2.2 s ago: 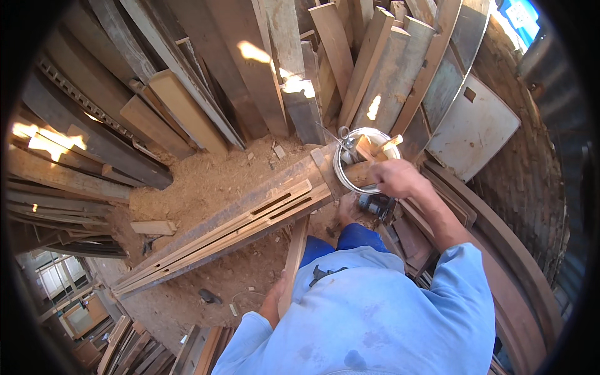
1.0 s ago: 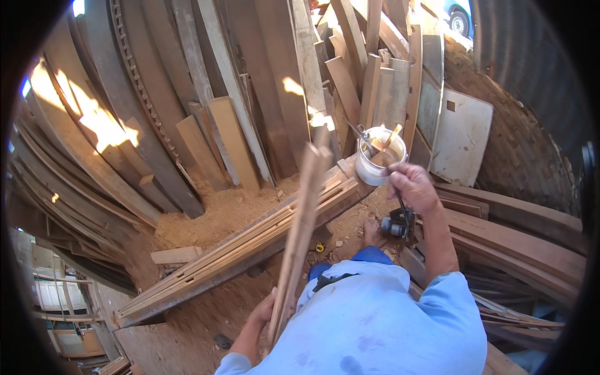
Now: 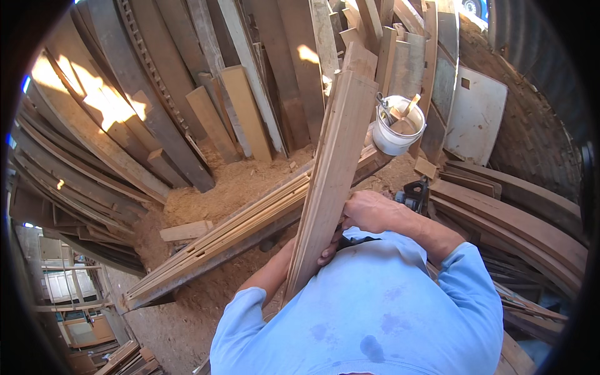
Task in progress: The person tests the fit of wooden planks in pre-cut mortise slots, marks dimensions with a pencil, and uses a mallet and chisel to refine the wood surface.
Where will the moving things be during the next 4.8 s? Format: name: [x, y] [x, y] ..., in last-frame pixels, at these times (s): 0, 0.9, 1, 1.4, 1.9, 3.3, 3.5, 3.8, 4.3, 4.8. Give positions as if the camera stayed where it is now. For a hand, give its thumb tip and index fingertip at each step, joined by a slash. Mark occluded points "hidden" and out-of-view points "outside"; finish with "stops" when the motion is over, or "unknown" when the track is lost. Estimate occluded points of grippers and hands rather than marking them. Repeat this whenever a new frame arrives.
wooden plank with tenon ends: [333, 169] [336, 169] [315, 171] [320, 169] [328, 170] [341, 197] [356, 203] [381, 210] [373, 247] [384, 253]
black pencil: [362, 205] [402, 167] [409, 164] [356, 182] [352, 185] [416, 210] [419, 248] [420, 287] hidden hidden
white bucket with tools: [398, 125] [398, 125] [398, 125] [398, 125] [398, 125] [419, 173] [426, 224] [445, 265] [480, 266] [473, 267]
left hand: [329, 225]/[337, 236] [320, 229]/[332, 238] [310, 221]/[321, 233] [311, 217]/[324, 233] [318, 220]/[329, 228] [324, 238]/[329, 250] [337, 234]/[339, 246] [354, 231]/[352, 242] [361, 249]/[361, 266] [378, 259]/[375, 273]
right hand: [349, 223]/[349, 219] [406, 173]/[404, 171] [402, 175]/[400, 175] [348, 192]/[348, 192] [344, 197]/[338, 193] [423, 193]/[419, 195] [426, 242]/[422, 244] [435, 279]/[432, 278] [468, 276]/[466, 275] [463, 278]/[461, 277]

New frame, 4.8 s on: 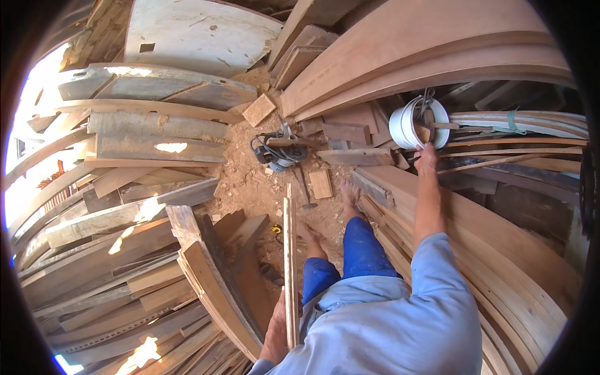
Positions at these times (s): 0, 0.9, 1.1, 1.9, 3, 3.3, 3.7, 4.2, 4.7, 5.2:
wooden plank with tenon ends: [291, 272] [297, 261] [296, 258] [180, 309] outside [199, 372] [202, 369] [201, 363] outside [203, 364]
black pencil: hidden [412, 131] [393, 158] [226, 331] outside outside outside outside outside outside
white bucket with tools: [419, 125] [412, 106] [411, 104] [406, 122] stops
left hand: [287, 288]/[299, 297] [285, 277]/[303, 288] [285, 273]/[301, 283] [234, 330]/[225, 322] [242, 359]/[237, 357] [243, 352]/[236, 350] [247, 352]/[241, 349] [254, 341]/[243, 340] [237, 354]/[234, 350] [252, 344]/[241, 343]
right hand: [425, 140]/[422, 141] [420, 109]/[416, 111] [416, 113]/[412, 118] [208, 328]/[208, 317] outside outside outside outside outside outside

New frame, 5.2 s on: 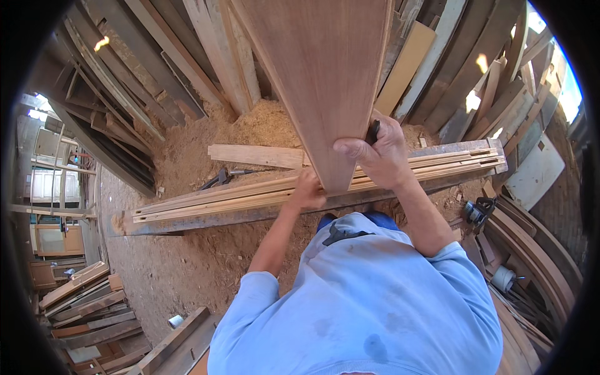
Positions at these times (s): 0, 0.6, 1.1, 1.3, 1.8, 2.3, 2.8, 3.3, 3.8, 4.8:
wooden plank with tenon ends: [326, 84] [332, 87] [359, 79] [363, 83] [331, 84] [346, 83] [365, 84] [380, 80] [368, 75] [228, 134]
black pencil: [373, 131] [378, 135] [384, 139] [384, 135] [384, 121] [383, 100] [390, 121] [400, 118] [409, 116] [343, 158]
left hand: [325, 191]/[323, 169] [335, 196]/[334, 176] [337, 184]/[336, 167] [335, 185]/[334, 173] [335, 184]/[333, 170] [339, 181]/[332, 157] [328, 195]/[330, 177] [332, 193]/[334, 173] [324, 199]/[324, 173] [191, 173]/[196, 104]
right hand: [332, 149]/[340, 121] [337, 148]/[344, 126] [396, 108]/[382, 108] [377, 128]/[369, 136] [367, 126]/[360, 129] [335, 117]/[345, 94] [343, 141]/[351, 119] [351, 170]/[355, 141] [372, 130]/[371, 114] [342, 114]/[342, 127]

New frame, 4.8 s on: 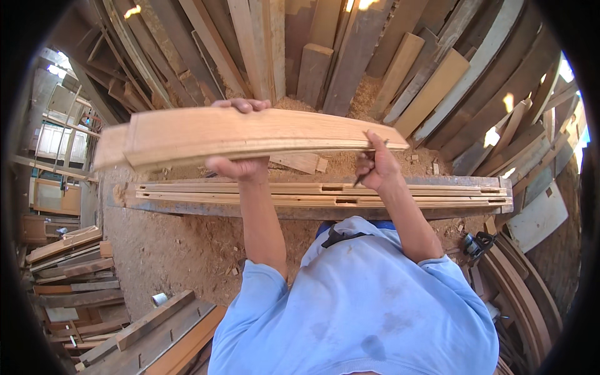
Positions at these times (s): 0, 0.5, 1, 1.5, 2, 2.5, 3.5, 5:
wooden plank with tenon ends: [253, 133] [329, 59] [324, 78] [320, 78] [343, 83] [370, 77] [409, 93] [285, 231]
black pencil: [361, 175] [375, 108] [368, 83] [357, 93] [374, 145] [383, 141] [400, 166] hidden
left hand: [213, 172]/[228, 97] [323, 110]/[260, 27] [326, 179]/[323, 161] [326, 182]/[324, 167] [325, 192]/[327, 180] [322, 194]/[325, 183] [342, 189]/[340, 154] [267, 210]/[270, 171]
right hand: [368, 132]/[365, 145] [322, 112]/[340, 85] [323, 83]/[320, 75] [312, 99]/[316, 86] [331, 162]/[337, 129] [338, 157]/[345, 135] [407, 127]/[404, 137] [360, 204]/[354, 190]

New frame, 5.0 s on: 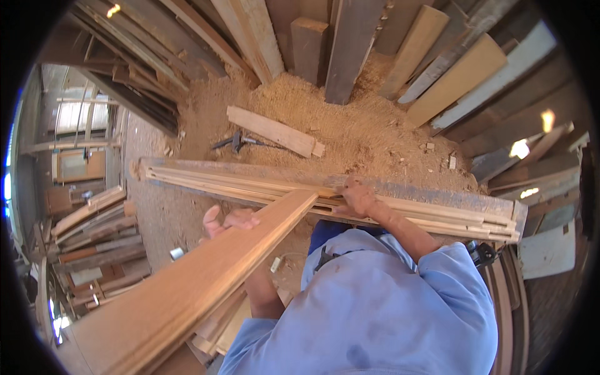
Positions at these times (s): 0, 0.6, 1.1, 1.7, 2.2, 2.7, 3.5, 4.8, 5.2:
wooden plank with tenon ends: [220, 262] [261, 235] [272, 230] [272, 230] [274, 227] [276, 222] [191, 225] [316, 99] [337, 128]
black pencil: hidden [325, 202] [257, 173] [279, 168] [296, 165] [317, 189] [289, 156] [304, 175] [375, 194]
left hand: [208, 244]/[214, 206] [198, 249]/[216, 219] [201, 249]/[220, 236] [199, 249]/[221, 231] [206, 253]/[228, 242] [201, 250]/[223, 237] [236, 204]/[230, 176] [312, 190]/[314, 169] [300, 199]/[308, 176]
right hand: [339, 209]/[338, 191] [329, 213]/[319, 197] [260, 182]/[271, 187] [261, 227]/[266, 231] [293, 171]/[300, 179] [317, 195]/[309, 200] [263, 208]/[247, 144] [260, 164]/[286, 135] [399, 156]/[386, 140]

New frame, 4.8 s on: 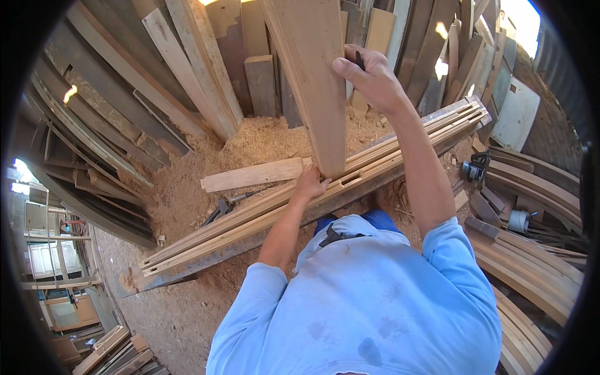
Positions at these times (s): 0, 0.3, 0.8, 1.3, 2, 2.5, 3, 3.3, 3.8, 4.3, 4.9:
wooden plank with tenon ends: [314, 70] [339, 77] [359, 66] [327, 73] [346, 80] [289, 63] [293, 75] [301, 75] [297, 76] [283, 167] [341, 182]
black pencil: [359, 61] [391, 92] hidden hidden [377, 82] [335, 53] [368, 82] [370, 86] [370, 108] [352, 136] [354, 162]
left hand: [330, 181]/[320, 165] [340, 155]/[334, 135] [342, 156]/[337, 139] [332, 159]/[330, 149] [327, 185]/[328, 171] [325, 181]/[324, 171] [319, 185]/[326, 173] [321, 189]/[325, 174] [333, 181]/[327, 161] [297, 141]/[274, 130] [286, 192]/[291, 158]
right hand: [333, 61]/[330, 58] [388, 51]/[374, 59] [352, 112]/[348, 115] [328, 126]/[325, 129] [348, 87]/[340, 72] [304, 55]/[307, 56] [333, 86]/[328, 74] [333, 92]/[328, 73] [355, 115]/[342, 112] [354, 137]/[354, 138] [356, 162]/[350, 167]

